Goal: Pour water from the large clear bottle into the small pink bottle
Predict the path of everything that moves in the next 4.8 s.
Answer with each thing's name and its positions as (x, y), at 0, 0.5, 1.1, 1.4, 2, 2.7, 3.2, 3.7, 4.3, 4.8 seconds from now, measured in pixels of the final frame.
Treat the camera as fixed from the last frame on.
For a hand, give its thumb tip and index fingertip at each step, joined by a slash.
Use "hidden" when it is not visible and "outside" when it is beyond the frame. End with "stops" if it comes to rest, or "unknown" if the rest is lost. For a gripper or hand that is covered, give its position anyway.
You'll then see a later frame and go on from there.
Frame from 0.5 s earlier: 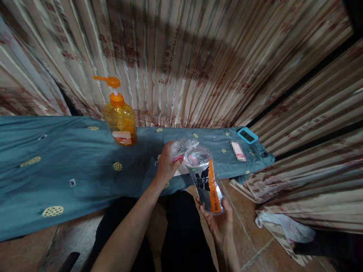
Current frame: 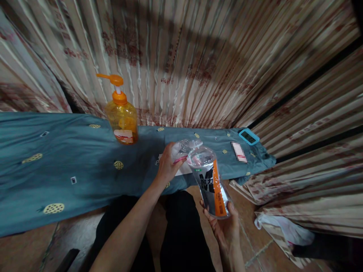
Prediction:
large clear bottle with orange and silver label: (208, 181) (211, 183) (211, 185) (211, 186) (212, 187) (213, 189) (214, 190) (211, 188) (212, 187) (215, 188)
right hand: (226, 201)/(217, 193) (229, 203)/(221, 192) (230, 207)/(224, 194) (231, 211)/(225, 196) (227, 220)/(223, 199) (228, 222)/(223, 200) (235, 229)/(230, 202) (230, 220)/(220, 205) (231, 219)/(221, 205) (234, 221)/(226, 206)

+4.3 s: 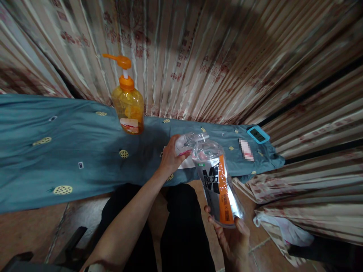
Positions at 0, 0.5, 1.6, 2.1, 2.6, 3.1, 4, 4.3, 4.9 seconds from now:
large clear bottle with orange and silver label: (217, 182) (219, 184) (219, 182) (220, 182) (223, 183) (224, 184) (222, 183) stops
right hand: (235, 215)/(225, 201) (237, 218)/(229, 202) (238, 214)/(225, 202) (238, 215)/(227, 202) (239, 217)/(231, 199) (242, 219)/(235, 202) (240, 215)/(230, 195) (242, 217)/(233, 202) (238, 217)/(232, 196)

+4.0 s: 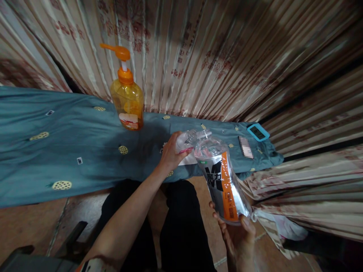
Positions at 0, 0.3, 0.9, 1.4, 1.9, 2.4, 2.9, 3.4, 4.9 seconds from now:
right hand: (238, 211)/(229, 192) (241, 213)/(232, 198) (236, 213)/(230, 192) (238, 212)/(232, 193) (240, 213)/(234, 193) stops

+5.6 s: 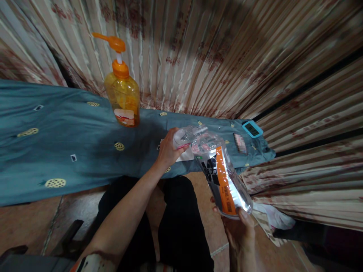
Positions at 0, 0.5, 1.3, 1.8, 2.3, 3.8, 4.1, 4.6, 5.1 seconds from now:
right hand: (238, 206)/(231, 189) (238, 205)/(231, 188) (236, 201)/(229, 186) (236, 202)/(228, 185) (236, 202)/(229, 186) (238, 209)/(233, 189) (240, 208)/(233, 187) (236, 211)/(228, 191) (229, 213)/(229, 188)

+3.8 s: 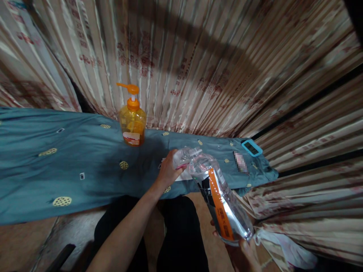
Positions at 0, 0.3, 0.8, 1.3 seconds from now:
right hand: (239, 237)/(234, 213) (241, 236)/(234, 211) (237, 239)/(229, 215) (229, 241)/(231, 212)

